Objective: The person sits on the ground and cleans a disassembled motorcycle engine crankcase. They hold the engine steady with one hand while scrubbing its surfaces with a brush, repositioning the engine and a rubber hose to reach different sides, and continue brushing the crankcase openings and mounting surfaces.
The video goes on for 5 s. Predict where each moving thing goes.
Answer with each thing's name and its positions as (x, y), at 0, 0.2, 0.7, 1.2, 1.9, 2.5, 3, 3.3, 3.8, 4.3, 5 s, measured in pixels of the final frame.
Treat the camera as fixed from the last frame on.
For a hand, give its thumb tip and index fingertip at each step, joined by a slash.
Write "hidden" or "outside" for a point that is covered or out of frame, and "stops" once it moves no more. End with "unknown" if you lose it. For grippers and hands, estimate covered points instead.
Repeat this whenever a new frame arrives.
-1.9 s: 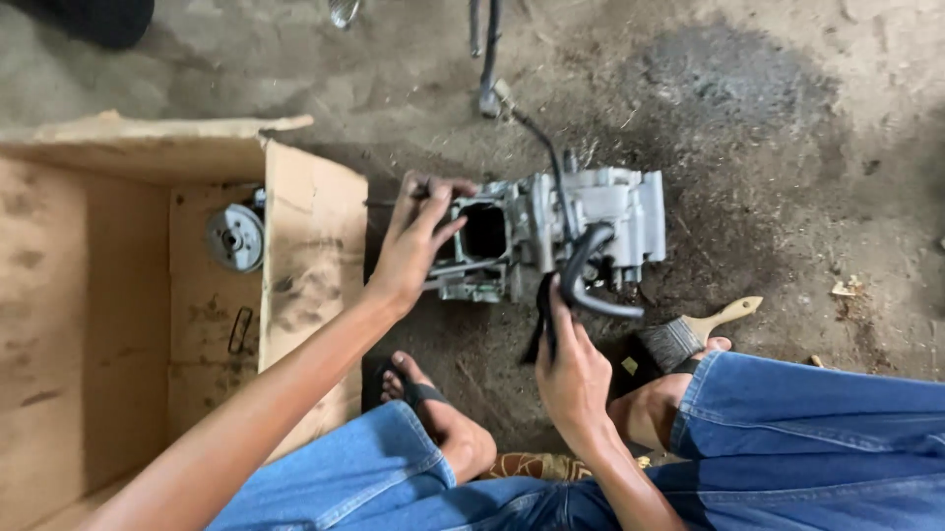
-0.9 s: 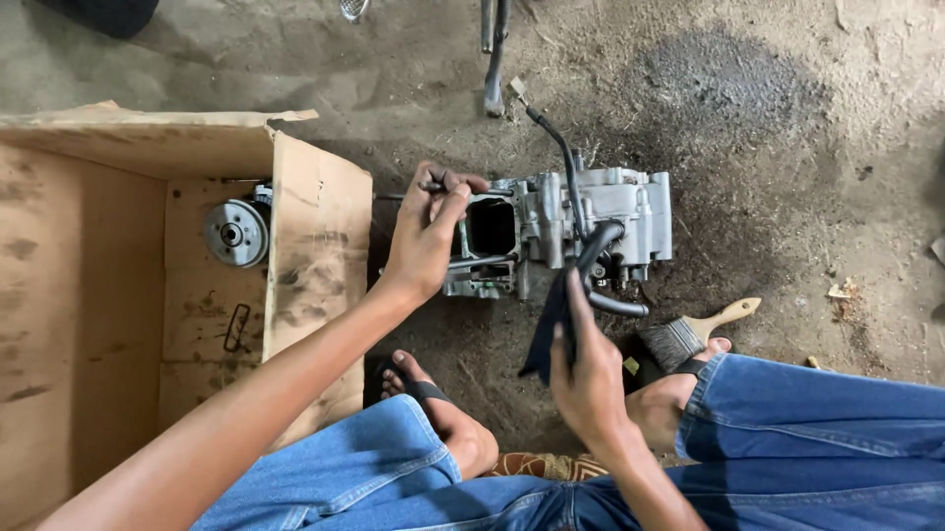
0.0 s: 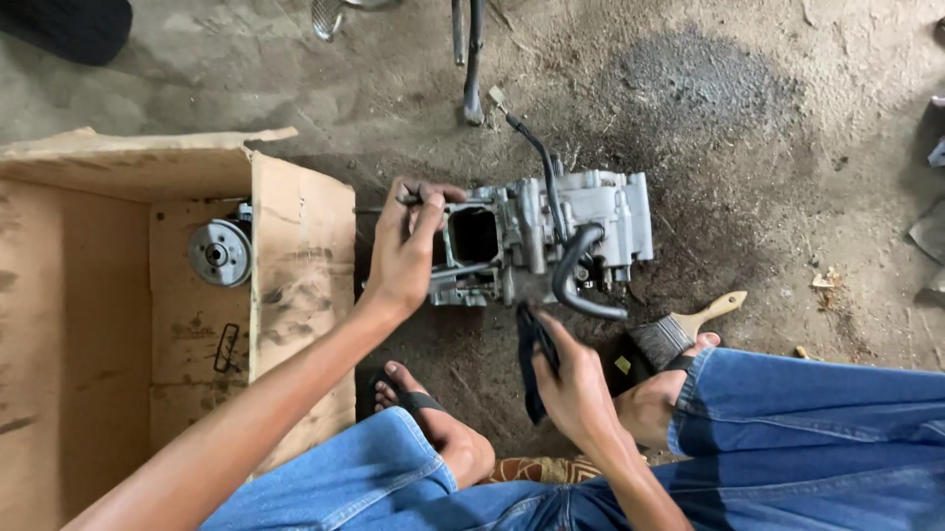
silver engine crankcase: (537, 236) (538, 237) (523, 237) (510, 232) (508, 232) (501, 247) (495, 245) (498, 247) (498, 248) (495, 242) (511, 244)
black rag: (532, 354) (563, 312) (569, 273) (530, 273) (534, 243) (523, 211) (526, 227) (525, 215) (525, 231) (542, 222) (527, 197)
left hand: (439, 196)/(433, 209) (441, 204)/(432, 211) (439, 196)/(429, 207) (439, 195)/(435, 204) (443, 190)/(437, 197) (441, 196)/(439, 205) (440, 196)/(437, 201) (440, 195)/(437, 202) (440, 196)/(441, 200) (437, 194)/(442, 197) (444, 181)/(441, 181)
right hand: (543, 350)/(554, 300) (547, 314)/(569, 263) (572, 290)/(552, 246) (542, 293)/(538, 260) (522, 262)/(513, 229) (535, 238)/(508, 198) (560, 222)/(533, 201) (560, 222)/(531, 203) (552, 230)/(523, 209) (564, 232)/(530, 211) (567, 198)/(528, 199)

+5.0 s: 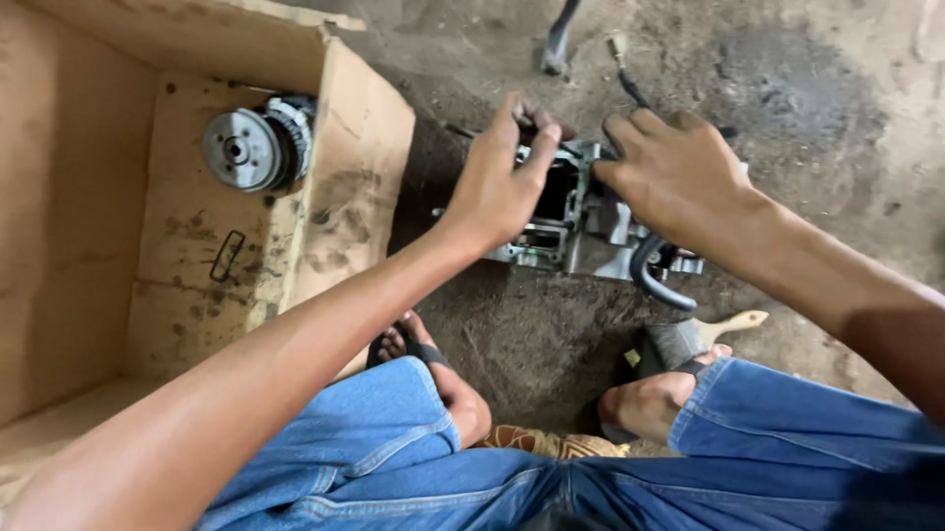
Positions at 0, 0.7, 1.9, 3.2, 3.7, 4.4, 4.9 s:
silver engine crankcase: (602, 215) (597, 220) (598, 198) (588, 203) (599, 187) stops
black rag: (605, 171) (600, 183) (610, 203) (610, 182) (617, 223) (603, 236) (596, 219)
left hand: (552, 127)/(544, 126) (548, 131)/(547, 132) (534, 100)/(549, 119) (533, 95)/(549, 118) (528, 96)/(529, 74) (528, 92)/(545, 111) (528, 94)/(546, 114)
right hand: (650, 183)/(605, 173) (640, 206)/(603, 198) (661, 210)/(602, 196) (648, 182)/(599, 177) (624, 210)/(600, 203) (616, 226)/(601, 220) (645, 215)/(604, 206)

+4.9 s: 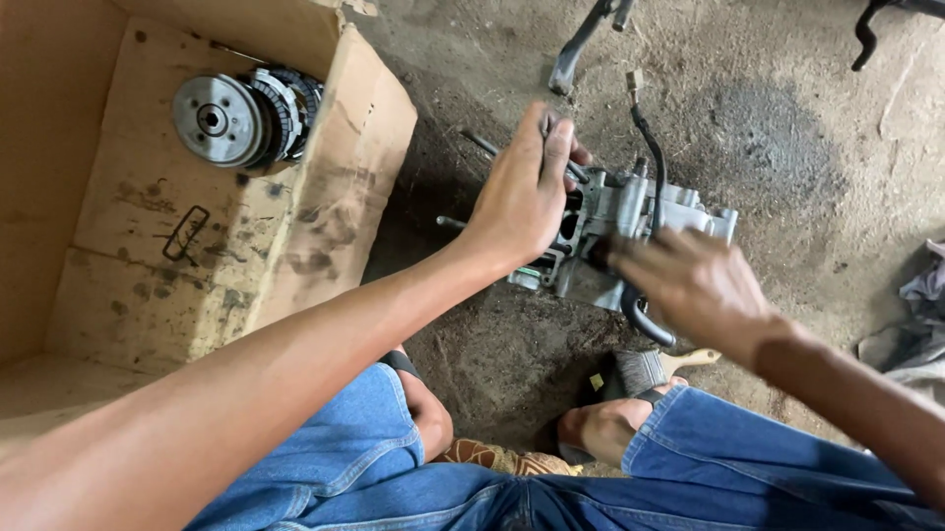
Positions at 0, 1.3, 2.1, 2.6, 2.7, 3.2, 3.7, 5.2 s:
silver engine crankcase: (614, 230) (611, 241) (616, 234) (602, 245) stops
black rag: (602, 257) (632, 208) (602, 289) (610, 197) (624, 179) (611, 189) (613, 196) (628, 181)
right hand: (652, 261)/(613, 246) (649, 219)/(624, 190) (621, 290)/(586, 287) (631, 233)/(612, 209) (630, 191)/(613, 164) (644, 225)/(616, 202) (635, 220)/(615, 198) (644, 187)/(620, 171)

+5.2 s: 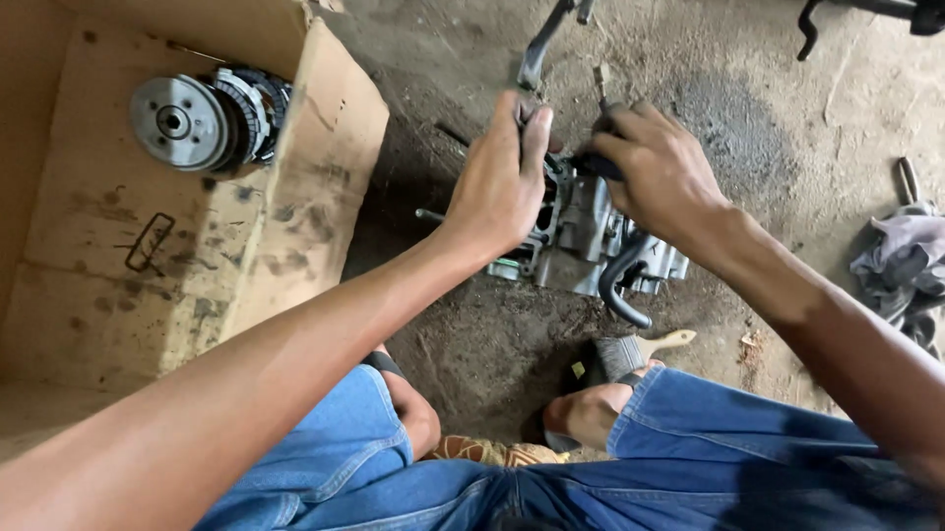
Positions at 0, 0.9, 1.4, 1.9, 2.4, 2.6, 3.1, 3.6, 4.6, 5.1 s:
silver engine crankcase: (582, 224) (587, 222) (596, 227) (599, 227) (610, 229) (602, 231) (610, 230) stops
black rag: (600, 159) (550, 289) (557, 296) (535, 296) (526, 307) (528, 354) (538, 327) (523, 298) (557, 295) (580, 310)
right hand: (615, 164)/(590, 149) (577, 309)/(550, 288) (552, 332)/(538, 283) (536, 320)/(546, 265) (537, 312)/(553, 258) (542, 350)/(545, 313) (538, 342)/(570, 280) (529, 316)/(565, 256) (551, 327)/(572, 276) (559, 330)/(585, 288)

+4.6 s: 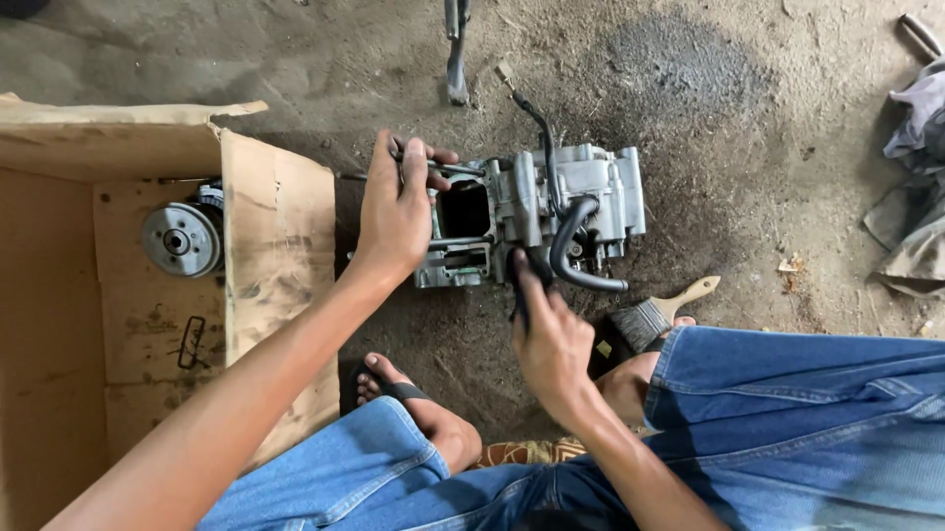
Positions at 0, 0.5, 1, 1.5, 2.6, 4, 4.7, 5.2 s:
silver engine crankcase: (529, 212) (527, 213) (527, 212) (533, 218) (535, 200) (555, 199) (548, 204) (544, 202)
black rag: (523, 280) (539, 288) (536, 316) (553, 346) (546, 288) (561, 311) (599, 339) (591, 265)
left hand: (416, 140)/(427, 158) (416, 139)/(427, 157) (414, 139)/(424, 151) (416, 140)/(427, 155) (417, 130)/(423, 148) (412, 118)/(424, 138) stops
right hand: (528, 312)/(529, 259) (527, 312)/(535, 267) (540, 318)/(549, 269) (555, 352)/(554, 311) (546, 333)/(545, 273) (575, 314)/(582, 292) (614, 342)/(613, 320) (585, 285)/(610, 248)

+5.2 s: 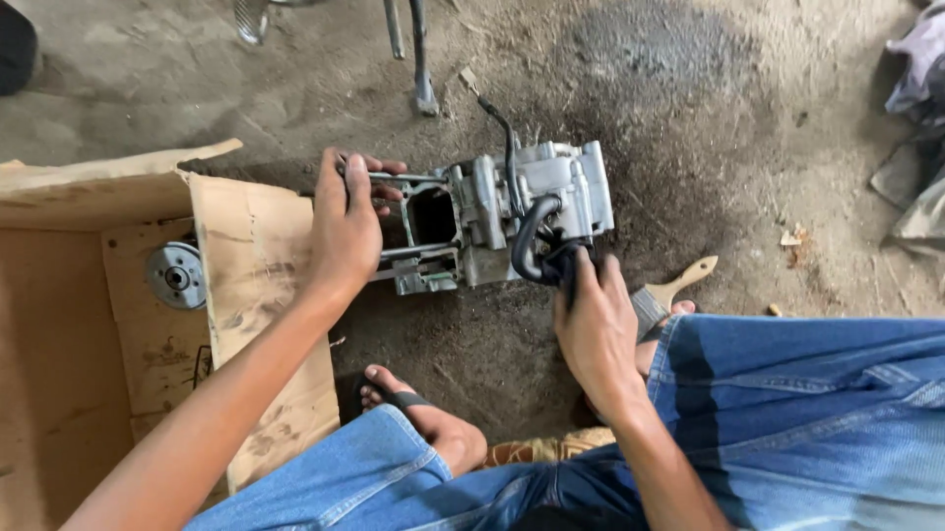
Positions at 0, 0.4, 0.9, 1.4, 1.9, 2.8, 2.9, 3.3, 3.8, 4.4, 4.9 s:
black rag: (567, 268) (586, 301) (586, 314) (546, 316) (563, 308) (556, 302) (558, 303) (558, 286) (558, 299) (567, 317) (562, 301)
curved black rubber hose: (520, 254) (520, 254) (520, 254) (520, 254) (525, 249) (523, 239) (521, 240) (523, 240) (522, 243) (520, 239) (520, 235)
left hand: (357, 156)/(373, 170) (359, 153)/(377, 170) (356, 152)/(377, 167) (366, 161)/(347, 155) (530, 293)/(543, 283) (506, 286)/(523, 264) (498, 288)/(519, 266) (499, 288)/(516, 268) (498, 291)/(509, 275) stops
right hand: (564, 290)/(585, 249) (587, 320)/(587, 292) (595, 328)/(588, 294) (556, 324)/(552, 292) (570, 327)/(570, 279) (562, 276)/(580, 270) (565, 275)/(577, 269) (566, 264)/(569, 265) (564, 278)/(568, 282) (564, 303)/(573, 302) (558, 293)/(570, 290)

